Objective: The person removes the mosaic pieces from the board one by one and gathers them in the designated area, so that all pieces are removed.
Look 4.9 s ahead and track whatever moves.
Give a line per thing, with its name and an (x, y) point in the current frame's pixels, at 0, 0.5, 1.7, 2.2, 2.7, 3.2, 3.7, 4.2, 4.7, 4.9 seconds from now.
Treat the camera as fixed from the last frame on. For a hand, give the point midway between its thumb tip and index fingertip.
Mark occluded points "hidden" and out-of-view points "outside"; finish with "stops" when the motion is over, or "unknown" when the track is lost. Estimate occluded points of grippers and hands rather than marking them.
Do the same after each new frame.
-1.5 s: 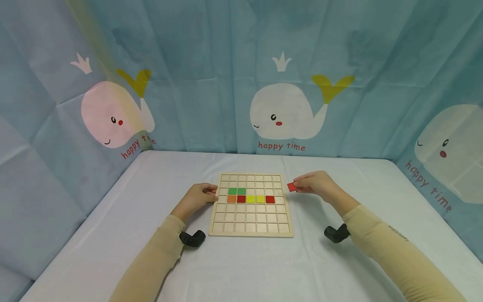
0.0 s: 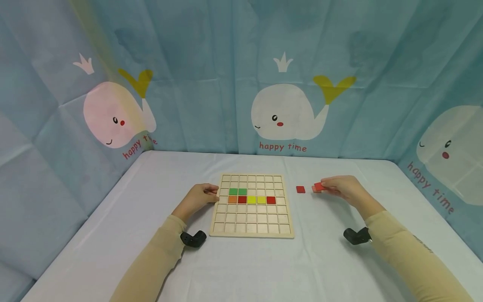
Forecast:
red square mosaic tile: (319, 186) (328, 187) (330, 188) stops
right hand: (318, 182) (328, 183) (333, 185) (335, 186) (335, 182) (315, 179) (300, 181) (288, 182) (277, 182) (272, 182)

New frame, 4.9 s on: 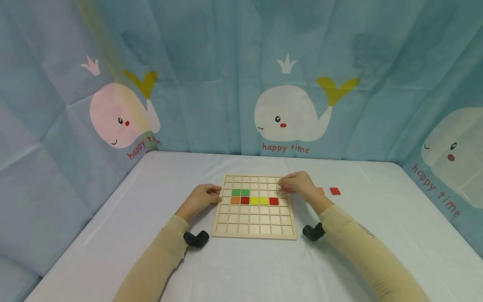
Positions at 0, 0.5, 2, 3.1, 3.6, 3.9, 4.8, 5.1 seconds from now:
green square mosaic tile: (245, 193) (245, 193) (245, 193) (245, 192) (245, 192) (244, 192) (260, 192) (267, 192)
right hand: (275, 183) (264, 184) (242, 189) (242, 190) (241, 189) (241, 189) (257, 189) (264, 190)

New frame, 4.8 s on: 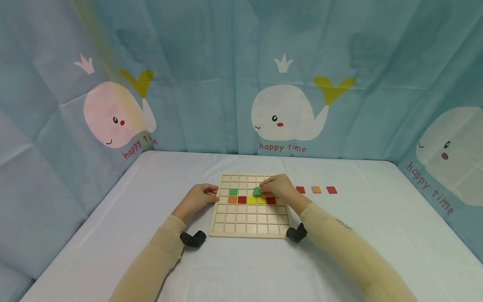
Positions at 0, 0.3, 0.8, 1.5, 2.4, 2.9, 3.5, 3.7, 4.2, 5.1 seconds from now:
green square mosaic tile: (257, 191) (264, 191) (272, 191) (288, 189) (310, 190) (317, 190) (324, 187) (326, 187) (333, 186) (342, 185)
right hand: (254, 189) (261, 189) (270, 189) (287, 187) (308, 188) (316, 187) (324, 184) (327, 184) (334, 183) (345, 182)

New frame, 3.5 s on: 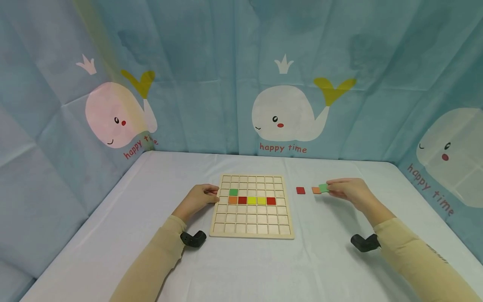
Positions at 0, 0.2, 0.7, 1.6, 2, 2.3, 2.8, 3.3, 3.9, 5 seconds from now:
green square mosaic tile: (324, 188) (326, 188) (333, 187) (342, 186) (344, 188) (345, 189) (345, 188) (345, 189) hidden (345, 190)
right hand: (324, 185) (327, 184) (335, 184) (345, 182) (348, 185) (348, 186) (348, 186) (350, 185) (324, 180) (278, 178)

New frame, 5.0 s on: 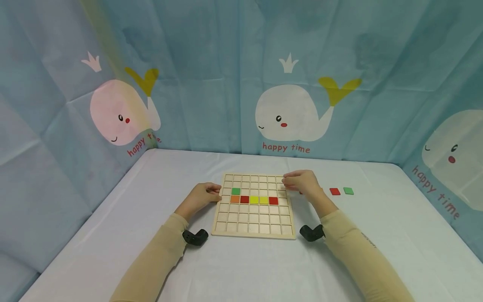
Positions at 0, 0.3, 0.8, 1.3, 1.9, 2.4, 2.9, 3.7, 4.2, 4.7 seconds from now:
right hand: (280, 178) (268, 180) (253, 185) (244, 187) (237, 189) (235, 189) (233, 189) (232, 187) (231, 188) (239, 187)

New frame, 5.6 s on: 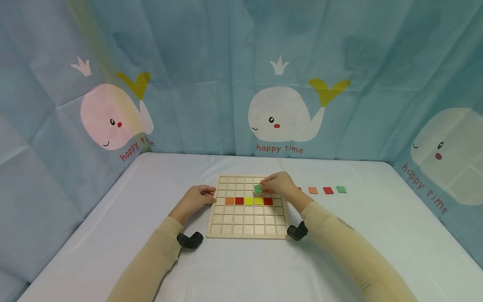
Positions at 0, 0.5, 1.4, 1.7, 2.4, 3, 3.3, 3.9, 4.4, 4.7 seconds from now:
green square mosaic tile: (258, 189) (266, 189) (284, 189) (290, 190) (305, 190) (315, 189) (319, 189) (332, 187) (342, 186) (347, 186)
right hand: (255, 186) (264, 186) (282, 187) (289, 187) (303, 187) (315, 186) (319, 187) (333, 183) (346, 183) (349, 184)

